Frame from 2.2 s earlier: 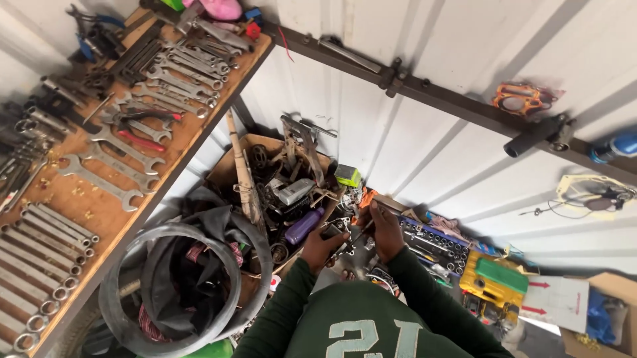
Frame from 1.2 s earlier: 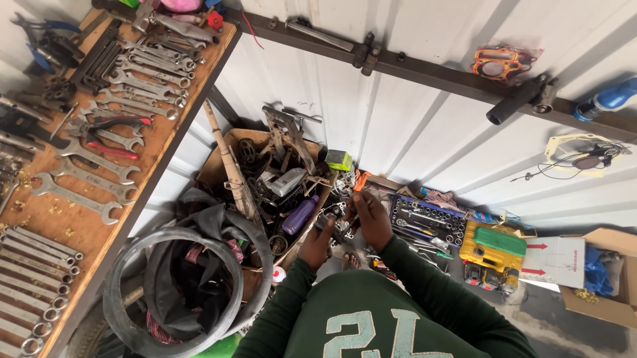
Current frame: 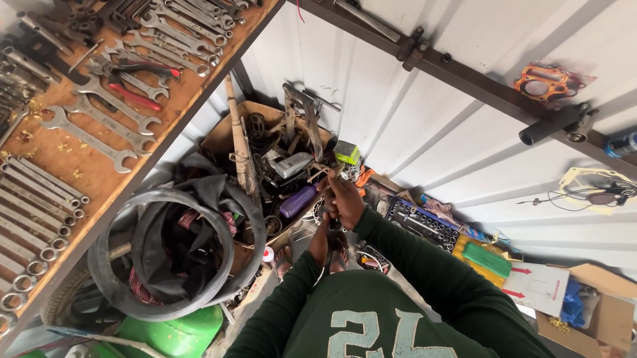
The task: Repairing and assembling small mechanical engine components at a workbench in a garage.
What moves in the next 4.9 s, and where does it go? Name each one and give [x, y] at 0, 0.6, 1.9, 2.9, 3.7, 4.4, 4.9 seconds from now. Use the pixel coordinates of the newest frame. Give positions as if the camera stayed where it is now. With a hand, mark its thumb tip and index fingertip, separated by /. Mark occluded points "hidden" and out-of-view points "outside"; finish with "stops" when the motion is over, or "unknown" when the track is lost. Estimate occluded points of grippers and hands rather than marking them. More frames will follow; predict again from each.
dark cylindrical metal puller body: [326, 219] [331, 214] [259, 179] [245, 179] [253, 190] [255, 189] [259, 189]
metal T-handle screw tool: [330, 189] hidden hidden [249, 213] [279, 182] [271, 183] [277, 181]
left hand: [322, 211]/[345, 219] [324, 211]/[340, 229] [244, 168]/[264, 158] [233, 159]/[263, 169] [256, 179]/[280, 182] [258, 177]/[275, 178] [262, 181]/[269, 174]
right hand: [334, 171]/[319, 191] [349, 190]/[328, 207] [221, 238]/[229, 221] [253, 217]/[258, 212] [298, 167]/[299, 157] [283, 167]/[283, 159] [280, 159]/[283, 152]

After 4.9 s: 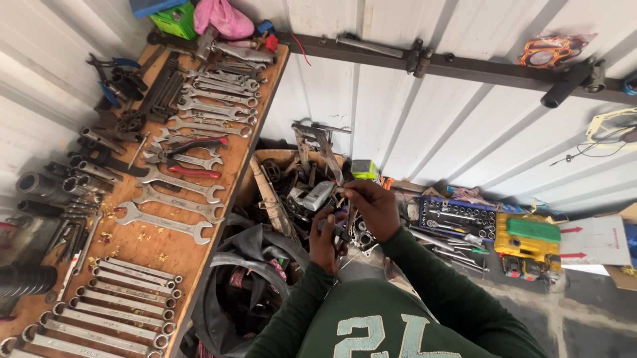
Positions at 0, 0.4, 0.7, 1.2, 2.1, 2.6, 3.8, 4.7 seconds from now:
dark cylindrical metal puller body: [326, 227] [324, 230] [325, 234] [332, 230] [333, 230] [315, 219] stops
metal T-handle screw tool: [350, 214] [348, 214] [349, 216] [355, 214] [355, 227] [333, 253] [329, 237] [333, 231]
left hand: [329, 218]/[330, 210] [329, 220]/[332, 221] [335, 225]/[333, 223] [348, 234]/[336, 222] [339, 225]/[338, 223] [322, 212]/[324, 212] [316, 206]/[315, 206] [323, 210]/[321, 207]
right hand: [349, 193]/[347, 186] [349, 191]/[346, 186] [353, 200]/[349, 193] [360, 197]/[357, 190] [367, 212]/[363, 206] [337, 270]/[329, 269] [343, 259]/[330, 253] [339, 241]/[337, 236]

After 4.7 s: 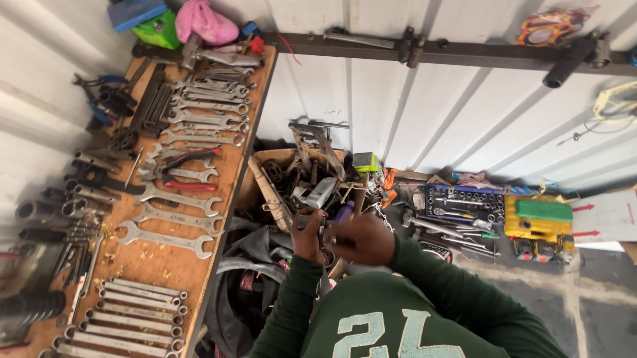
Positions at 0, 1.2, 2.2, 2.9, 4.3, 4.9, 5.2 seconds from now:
dark cylindrical metal puller body: [307, 222] [307, 222] [317, 228] [302, 218] [310, 219] [313, 223] [322, 227]
metal T-handle screw tool: [326, 237] [327, 245] [346, 208] [325, 244] [334, 225] [336, 230] [351, 210]
left hand: [318, 212]/[316, 210] [317, 210]/[315, 208] [329, 220]/[325, 217] [308, 206]/[308, 208] [318, 209]/[316, 210] [322, 213]/[322, 214] [332, 219]/[329, 222]
right hand: [333, 247]/[330, 242] [337, 268]/[323, 261] [355, 185]/[350, 188] [332, 269]/[324, 262] [341, 251]/[338, 236] [339, 241]/[339, 232] [361, 201]/[349, 193]

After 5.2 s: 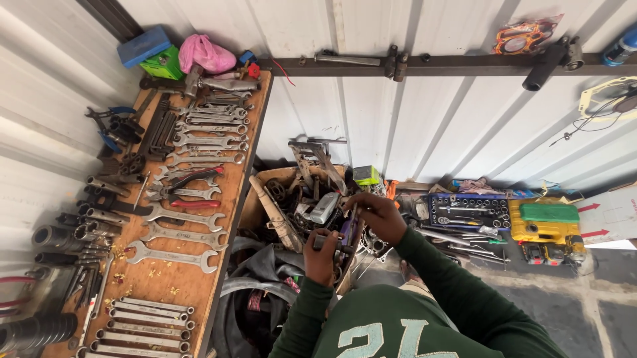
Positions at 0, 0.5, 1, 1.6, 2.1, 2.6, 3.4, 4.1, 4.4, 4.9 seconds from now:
dark cylindrical metal puller body: [323, 242] [304, 226] [319, 230] [307, 229] [310, 232] stops
metal T-handle screw tool: [350, 223] [327, 247] [341, 235] [329, 246] [338, 227] [336, 235] [334, 240] [339, 229] [334, 249] [335, 246]
left hand: [333, 234]/[330, 237] [312, 215]/[311, 219] [329, 221]/[325, 225] [316, 219]/[315, 222] [318, 222]/[317, 224] [321, 224]/[320, 226] stops
right hand: [360, 214]/[347, 207] [345, 284]/[340, 287] [341, 261]/[348, 259] [349, 270]/[325, 269] [345, 234]/[340, 225] [352, 240]/[335, 234] [341, 265]/[327, 238] [346, 257]/[341, 233] [354, 269]/[334, 255] [355, 265]/[335, 246]

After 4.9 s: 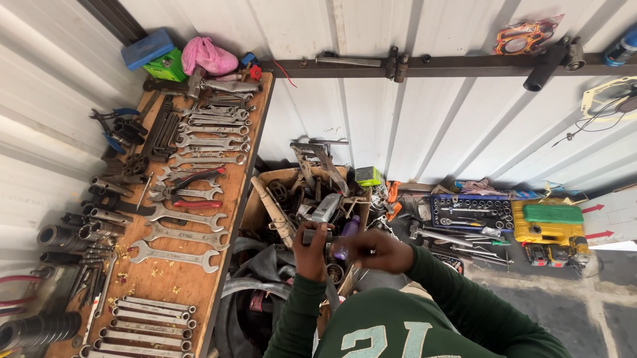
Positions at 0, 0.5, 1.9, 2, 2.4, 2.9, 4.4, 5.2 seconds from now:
dark cylindrical metal puller body: [314, 237] [312, 238] [312, 238] [317, 238] [341, 221] [361, 224] [372, 234] [372, 234]
metal T-handle screw tool: [336, 247] [337, 237] [340, 225] [347, 217] [371, 239] [407, 243] [398, 198] [396, 204]
left hand: [322, 228]/[322, 229] [320, 228]/[319, 230] [320, 228]/[318, 230] [327, 228]/[324, 229] [348, 211]/[347, 214] [368, 212]/[365, 213] [377, 223]/[373, 223] [377, 222]/[373, 224]
right hand: [357, 266]/[336, 247] [348, 256]/[335, 239] [347, 250]/[336, 232] [356, 233]/[341, 213] [385, 253]/[374, 251] [411, 245]/[402, 241] [412, 206]/[389, 186] [414, 214]/[393, 199]

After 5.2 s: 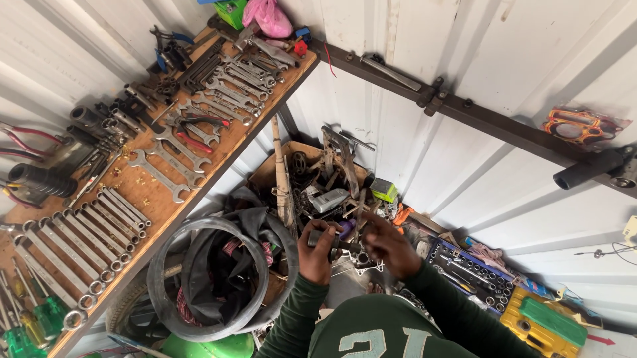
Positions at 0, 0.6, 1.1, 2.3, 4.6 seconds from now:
metal T-handle screw tool: [358, 223] [360, 219] [361, 220] [340, 261] hidden
left hand: [331, 230]/[327, 230] [331, 229]/[327, 230] [330, 232]/[327, 232] [324, 230]/[320, 231] [277, 244]/[279, 242]
right hand: [370, 240]/[359, 217] [368, 234]/[359, 216] [367, 239]/[356, 218] [360, 264]/[354, 265] unknown

